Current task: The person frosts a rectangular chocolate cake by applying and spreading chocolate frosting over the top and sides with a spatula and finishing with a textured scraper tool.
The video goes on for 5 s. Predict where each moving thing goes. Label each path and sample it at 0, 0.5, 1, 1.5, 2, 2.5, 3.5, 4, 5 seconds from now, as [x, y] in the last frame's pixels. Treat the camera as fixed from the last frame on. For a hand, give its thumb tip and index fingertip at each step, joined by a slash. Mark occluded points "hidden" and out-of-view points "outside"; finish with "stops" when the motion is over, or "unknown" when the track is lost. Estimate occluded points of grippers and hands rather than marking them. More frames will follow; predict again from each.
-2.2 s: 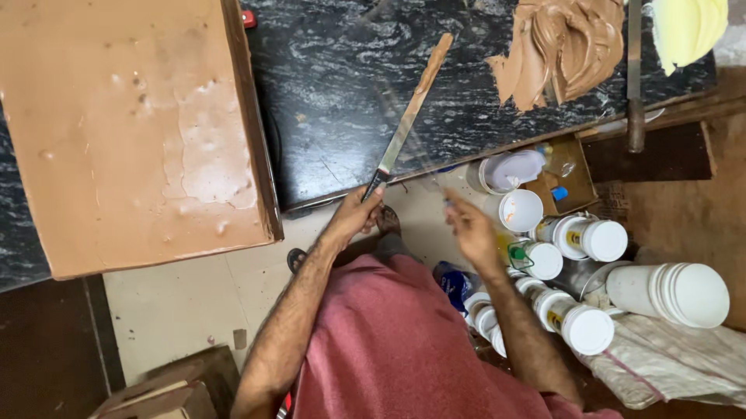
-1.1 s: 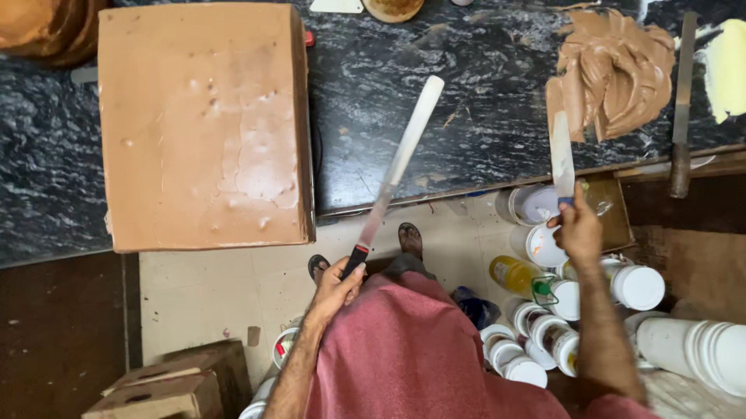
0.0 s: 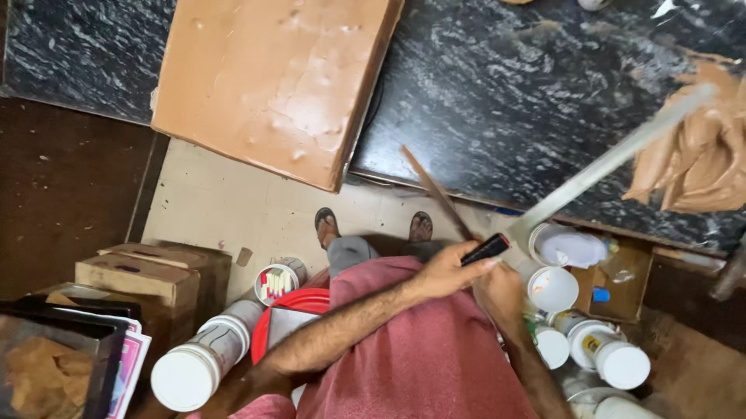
rectangular chocolate-frosted cake: [277, 64] [277, 64] [277, 64] [353, 67] [311, 69] [262, 52] [254, 56] [280, 63] [276, 49]
long black-handled palette knife: [589, 177] [557, 154] [583, 145] [610, 154] stops
blue-handled icing spatula: [443, 204] [651, 185] stops
left hand: [490, 268]/[493, 266] [532, 252]/[521, 246] [384, 220]/[372, 205] [363, 122]/[337, 97] [304, 94]/[291, 70] [288, 111]/[278, 94] [292, 185]/[285, 178] [300, 177]/[280, 166] [302, 231]/[285, 197]
right hand: [482, 264]/[483, 260] [555, 229]/[552, 212] [557, 220]/[581, 201] [464, 169]/[439, 160] [412, 159]/[405, 149] [361, 107]/[356, 92] outside outside outside

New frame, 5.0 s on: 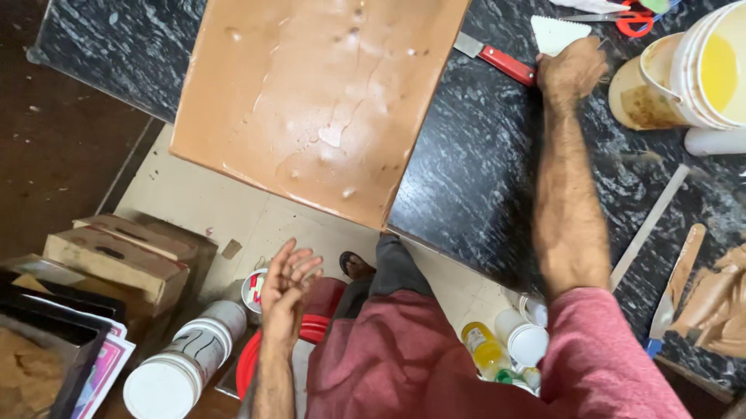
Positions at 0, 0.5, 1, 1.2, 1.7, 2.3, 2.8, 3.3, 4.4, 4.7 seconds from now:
rectangular chocolate-frosted cake: [317, 84] [315, 89] [324, 65] [331, 72] [328, 80] [331, 76] [327, 82] [324, 87] [308, 60] [301, 77]
white triangular serrated scraper: [557, 34] [540, 70] [510, 120] [525, 109] [518, 79] [528, 82] [530, 91] hidden [612, 251] [519, 217]
left hand: [305, 287]/[293, 245] [267, 232]/[250, 190] [252, 202]/[241, 162] [251, 200]/[242, 160] [250, 205]/[248, 171] [252, 203]/[252, 172] [252, 206]/[254, 177] [251, 211]/[248, 184] [279, 229]/[273, 182] [271, 233]/[274, 197]
right hand: [540, 55]/[573, 45] [549, 90]/[550, 86] [524, 137]/[529, 122] [525, 130]/[537, 111] [529, 80]/[521, 73] [540, 113]/[551, 84] [533, 88]/[536, 87] [512, 75]/[507, 80] [589, 293]/[599, 276] [526, 247]/[529, 235]

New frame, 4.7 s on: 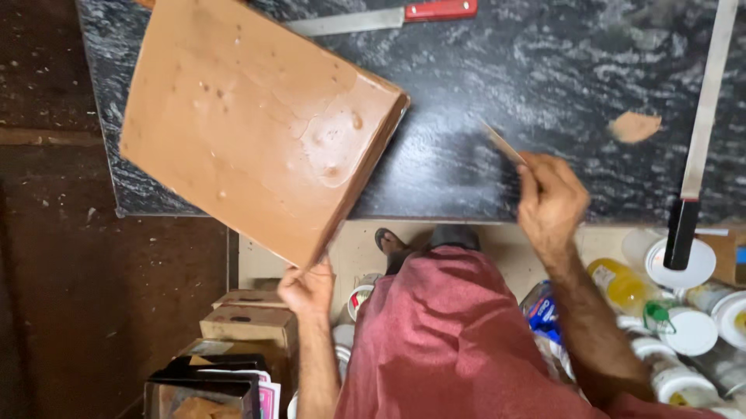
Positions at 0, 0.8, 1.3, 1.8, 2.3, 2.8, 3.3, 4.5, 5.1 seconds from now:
rectangular chocolate-frosted cake: [259, 128] [256, 126] [256, 140] [280, 137] [279, 135] [277, 120] [258, 130] [248, 129] [257, 140]
white triangular serrated scraper: [504, 143] [386, 181] [638, 129] [450, 61] [403, 31] [385, 150] [553, 165] [406, 39] [393, 243]
left hand: [299, 269]/[292, 237] [321, 256]/[290, 211] [372, 261]/[349, 211] [259, 275]/[253, 249] [282, 277]/[267, 242] [300, 264]/[277, 223] [318, 273]/[295, 230] [292, 261]/[282, 224] [312, 260]/[301, 219]
right hand: [529, 168]/[527, 155] [419, 204]/[412, 188] [632, 186]/[635, 163] [474, 91]/[469, 72] [411, 41]/[408, 22] [422, 178]/[416, 164] [582, 215]/[577, 195] [418, 54]/[417, 35] [421, 260]/[416, 250]

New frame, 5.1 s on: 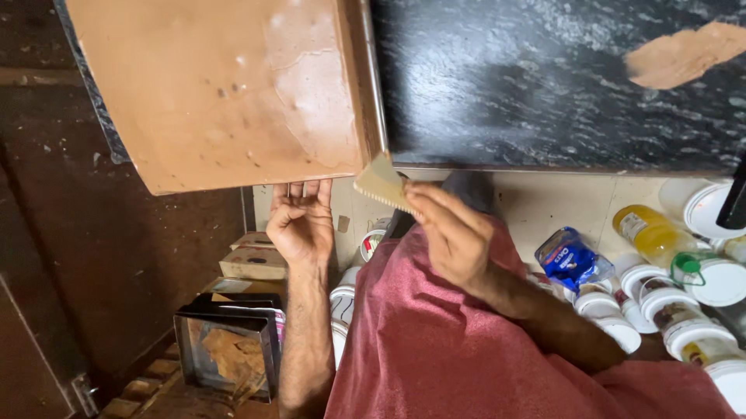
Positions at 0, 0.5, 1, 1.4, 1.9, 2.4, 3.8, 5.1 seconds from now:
rectangular chocolate-frosted cake: [227, 70] [214, 82] [239, 69] [214, 61] [195, 32] [242, 24] [203, 52] [195, 8]
white triangular serrated scraper: [384, 184] [406, 74] outside [598, 10] [461, 56] outside hidden hidden
left hand: [301, 206]/[287, 162] [357, 201]/[337, 141] [249, 231]/[244, 196] [250, 229]/[228, 191] [271, 209]/[242, 163] [279, 209]/[267, 174] [233, 230]/[214, 191] [288, 195]/[264, 152]
right hand: [415, 202]/[408, 190] [455, 114]/[449, 94] [386, 34]/[382, 10] [604, 51]/[605, 29] [484, 93]/[473, 71] outside [580, 100]/[687, 78] [414, 153]/[426, 118]

